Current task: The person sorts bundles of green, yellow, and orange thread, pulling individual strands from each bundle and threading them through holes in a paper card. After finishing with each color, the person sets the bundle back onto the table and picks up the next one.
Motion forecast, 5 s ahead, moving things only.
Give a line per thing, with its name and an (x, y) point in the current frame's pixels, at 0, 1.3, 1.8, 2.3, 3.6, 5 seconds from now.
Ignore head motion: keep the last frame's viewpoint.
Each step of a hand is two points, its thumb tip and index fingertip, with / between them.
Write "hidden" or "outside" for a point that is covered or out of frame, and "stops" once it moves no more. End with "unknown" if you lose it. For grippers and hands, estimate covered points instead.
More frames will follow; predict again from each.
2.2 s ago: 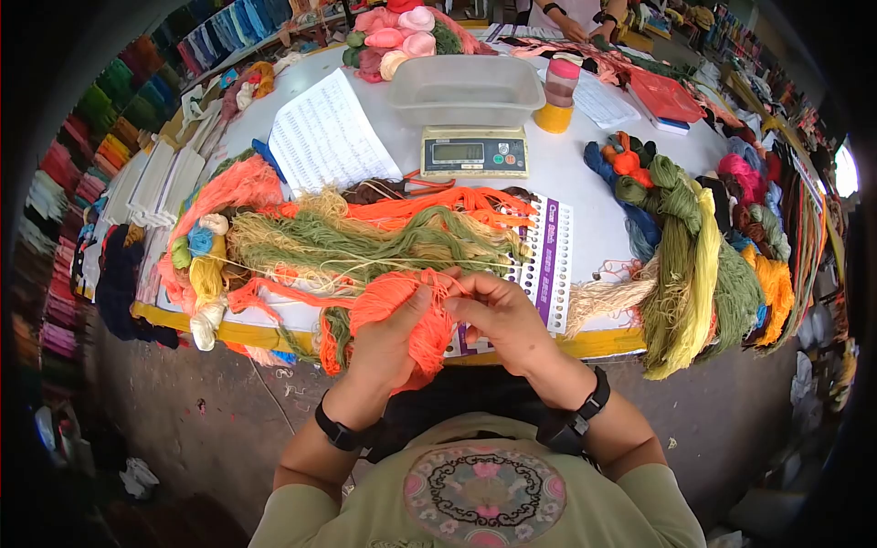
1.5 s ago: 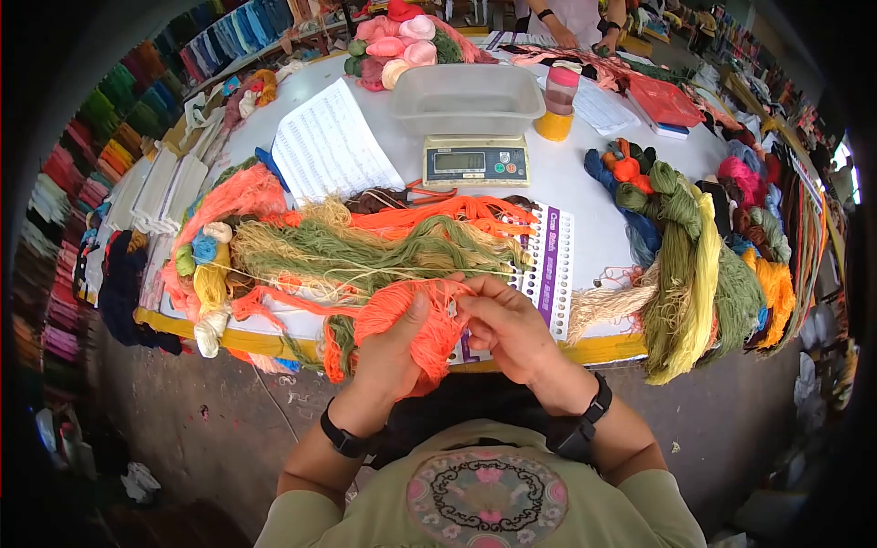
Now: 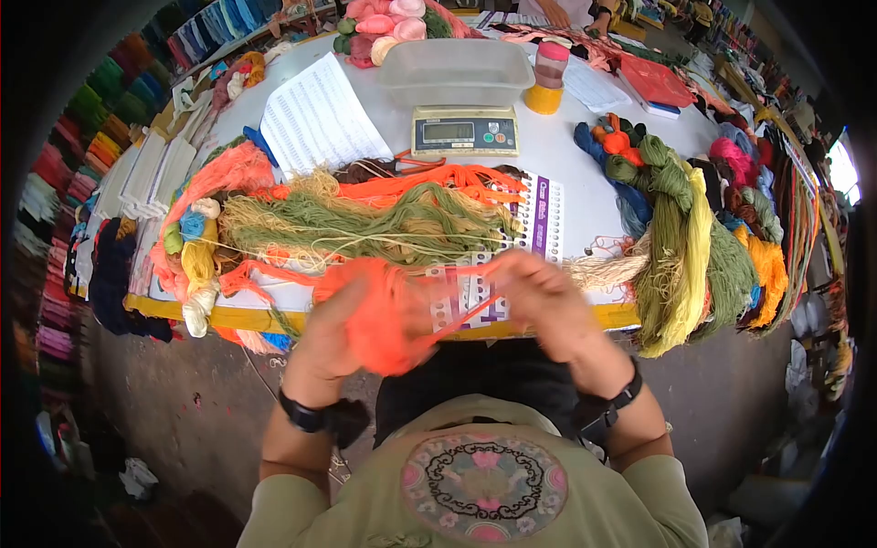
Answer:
coral-orange thread bundle: (384, 315) (410, 280) (414, 277) (386, 284) (341, 275) (420, 280)
thin bunch of orange strands: (466, 295) (543, 318) (542, 320) (528, 321) (396, 268) (313, 262)
white and purple punched paper card: (455, 299) (483, 294) (483, 295) (476, 294) (478, 294) (484, 306)
left hand: (350, 277)/(399, 270) (464, 274)/(461, 283) (464, 268)/(462, 286) (423, 256)/(432, 264) (344, 236)/(377, 235) (416, 231)/(462, 227)
right hand: (509, 276)/(499, 278) (477, 264)/(475, 264) (473, 263)/(474, 261) (469, 267)/(473, 260) (458, 266)/(460, 254) (472, 245)/(462, 245)

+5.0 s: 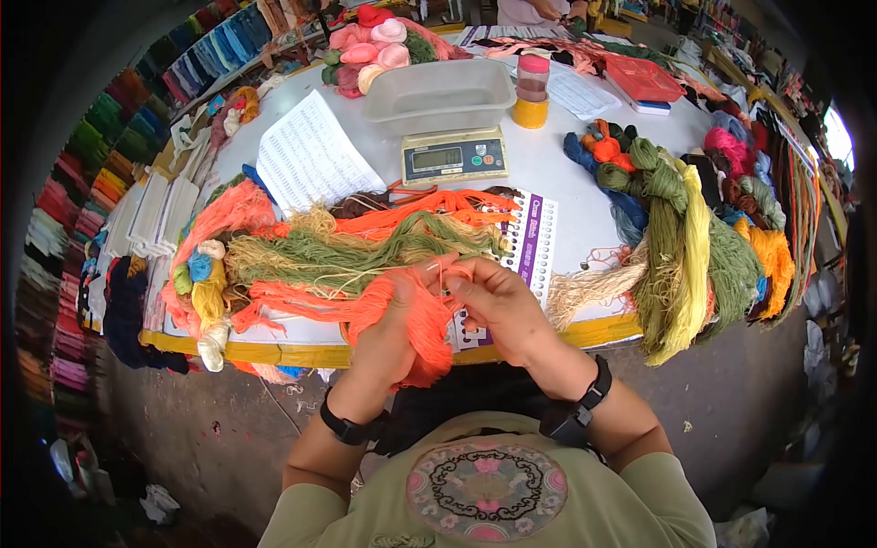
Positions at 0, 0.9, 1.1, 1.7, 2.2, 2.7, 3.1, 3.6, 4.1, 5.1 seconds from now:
coral-orange thread bundle: (408, 315) (414, 316) (413, 316) (409, 310) (410, 309) (416, 319) (414, 321) (351, 337) (263, 370) (422, 296)
thin bunch of orange strands: hidden hidden hidden hidden hidden hidden hidden (544, 306) (679, 383) (553, 331)
white and purple punched paper card: (474, 330) (474, 330) (474, 330) (474, 330) (474, 330) (474, 330) (474, 330) (474, 330) (474, 330) (491, 311)
left hand: (398, 272)/(446, 261) (406, 275)/(441, 269) (390, 276)/(441, 268) (433, 296)/(442, 283) (434, 297)/(441, 279) (421, 285)/(451, 270) (423, 287)/(451, 272) (291, 293)/(313, 294) (174, 332)/(183, 322) (474, 282)/(476, 297)
right hand: (456, 278)/(448, 278) (459, 275)/(450, 277) (455, 284)/(448, 290) (455, 289)/(449, 290) (460, 286)/(450, 285) (448, 300)/(442, 290) (449, 301)/(437, 291) (621, 275)/(607, 273) (781, 315)/(776, 312) (484, 279)/(485, 276)

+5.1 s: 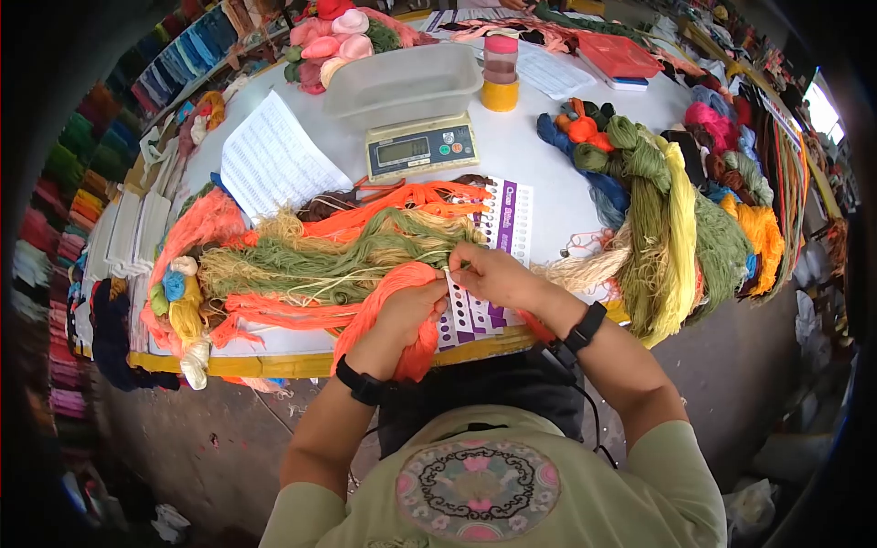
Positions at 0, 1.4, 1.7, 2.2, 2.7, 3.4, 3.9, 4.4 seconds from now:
coral-orange thread bundle: (395, 299) (365, 322) (266, 355) (366, 345) (368, 334) (379, 333) (387, 338) (415, 349)
thin bunch of orange strands: (534, 326) (463, 318) (333, 297) hidden hidden hidden hidden hidden
white and purple punched paper card: (467, 310) (451, 320) (453, 317) (451, 305) stops
left hand: (447, 280)/(451, 296) (377, 281)/(383, 290) (218, 304)/(225, 300) (404, 311)/(411, 321) (409, 297)/(412, 302) (429, 306)/(424, 306) (438, 313)/(432, 311) (453, 323)/(449, 317)
right hand: (457, 275)/(459, 272) (454, 276)/(460, 275) (456, 275)/(460, 276) (482, 322)/(485, 304) (544, 390)/(553, 384) (571, 472)/(573, 470) (690, 426)/(678, 427) (640, 359)/(632, 361)

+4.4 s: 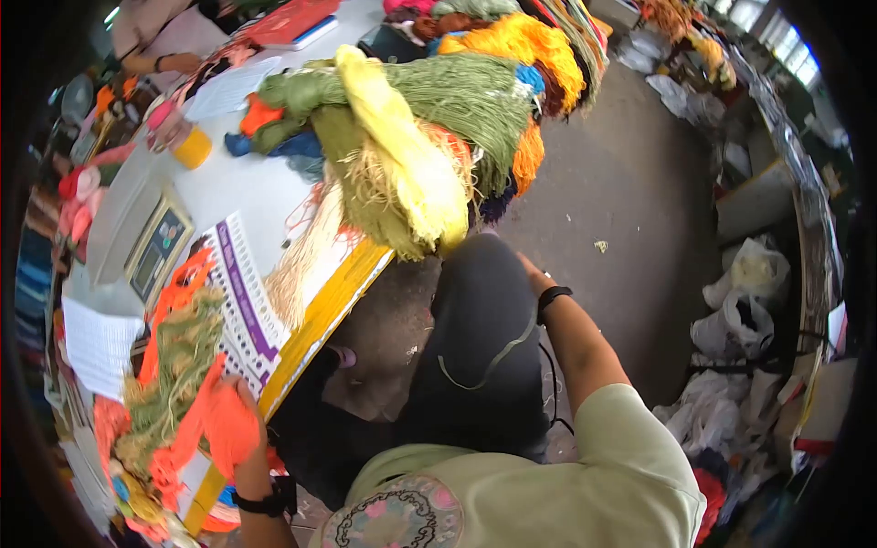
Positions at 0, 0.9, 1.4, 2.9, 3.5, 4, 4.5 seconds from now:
coral-orange thread bundle: (229, 425) hidden hidden hidden hidden hidden (219, 409)
left hand: (239, 382)/(236, 380) (285, 319)/(265, 315) (281, 323)/(261, 317) (262, 342)/(242, 329) (246, 366)/(226, 352) (234, 389)/(221, 382) (234, 383)/(226, 383)
right hand: (494, 255)/(490, 262) (482, 289)/(483, 289) (480, 281)/(485, 282) (480, 280)/(479, 280) (477, 277)/(479, 279) (479, 280)/(479, 283) (475, 299)/(472, 295)

